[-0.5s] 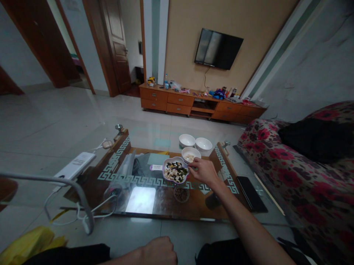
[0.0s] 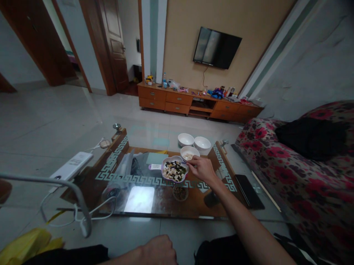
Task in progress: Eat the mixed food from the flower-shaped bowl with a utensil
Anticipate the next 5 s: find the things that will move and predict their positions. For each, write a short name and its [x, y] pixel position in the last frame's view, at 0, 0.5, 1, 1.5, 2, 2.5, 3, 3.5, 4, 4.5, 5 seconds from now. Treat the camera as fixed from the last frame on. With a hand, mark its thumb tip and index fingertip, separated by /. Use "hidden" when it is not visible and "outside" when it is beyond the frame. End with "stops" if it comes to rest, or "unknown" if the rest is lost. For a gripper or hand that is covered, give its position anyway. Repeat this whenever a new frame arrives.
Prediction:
purple-handled metal tweezers: [186, 163] [193, 155] [177, 161] [176, 166] [170, 165] [172, 163] [188, 149] [185, 156] [176, 163] [176, 164] [188, 151]
right hand: [188, 163]/[186, 164] [196, 155]/[195, 155] [179, 162]/[177, 163] [179, 167]/[175, 167] [170, 166]/[168, 165] [172, 165]/[171, 163] [187, 149]/[187, 149] [184, 156]/[183, 155] [176, 165]/[174, 163] [176, 166]/[173, 164] [187, 152]/[186, 152]

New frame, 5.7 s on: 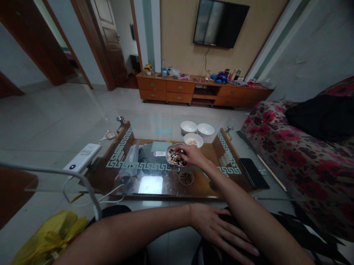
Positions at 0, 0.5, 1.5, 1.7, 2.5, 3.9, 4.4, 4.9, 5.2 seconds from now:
purple-handled metal tweezers: [178, 152] [174, 151] [188, 145] [187, 145] [199, 135] [182, 149] [199, 137] [179, 149] [177, 150]
right hand: [178, 153]/[174, 152] [175, 153]/[172, 152] [188, 144]/[188, 144] [187, 145]/[187, 145] [198, 134]/[197, 134] [181, 148]/[181, 148] [200, 136]/[200, 136] [177, 150]/[176, 150] [176, 151]/[175, 151]

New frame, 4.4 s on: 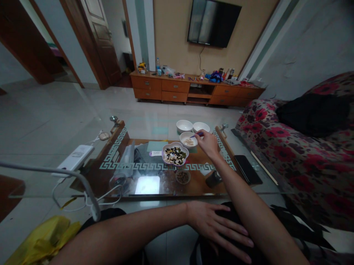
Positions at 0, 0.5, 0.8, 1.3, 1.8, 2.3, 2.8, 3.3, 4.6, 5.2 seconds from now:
purple-handled metal tweezers: [195, 135] [175, 148] [173, 149] [173, 150] [173, 149] [193, 134] [181, 148] [178, 151] [180, 147] [179, 148]
right hand: [196, 135]/[196, 135] [173, 149]/[172, 149] [172, 151]/[172, 150] [171, 152]/[170, 151] [172, 151]/[171, 151] [192, 134]/[192, 134] [180, 149]/[178, 149] [178, 152]/[175, 151] [179, 148]/[177, 147] [178, 148]/[176, 147]

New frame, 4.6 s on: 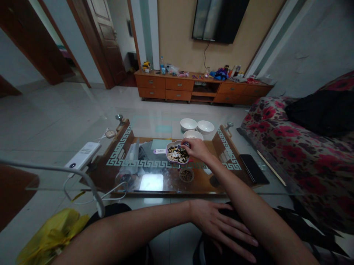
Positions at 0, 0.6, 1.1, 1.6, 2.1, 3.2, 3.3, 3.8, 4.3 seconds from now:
purple-handled metal tweezers: [184, 145] [183, 146] [184, 146] [182, 146] [182, 146] [184, 144] [186, 139] [194, 136] [182, 146]
right hand: [182, 146]/[181, 145] [182, 146]/[180, 146] [183, 147]/[181, 146] [182, 148]/[179, 146] [182, 146]/[180, 146] [183, 142]/[183, 142] [187, 138]/[187, 139] [193, 136]/[192, 136] [180, 145]/[180, 145]

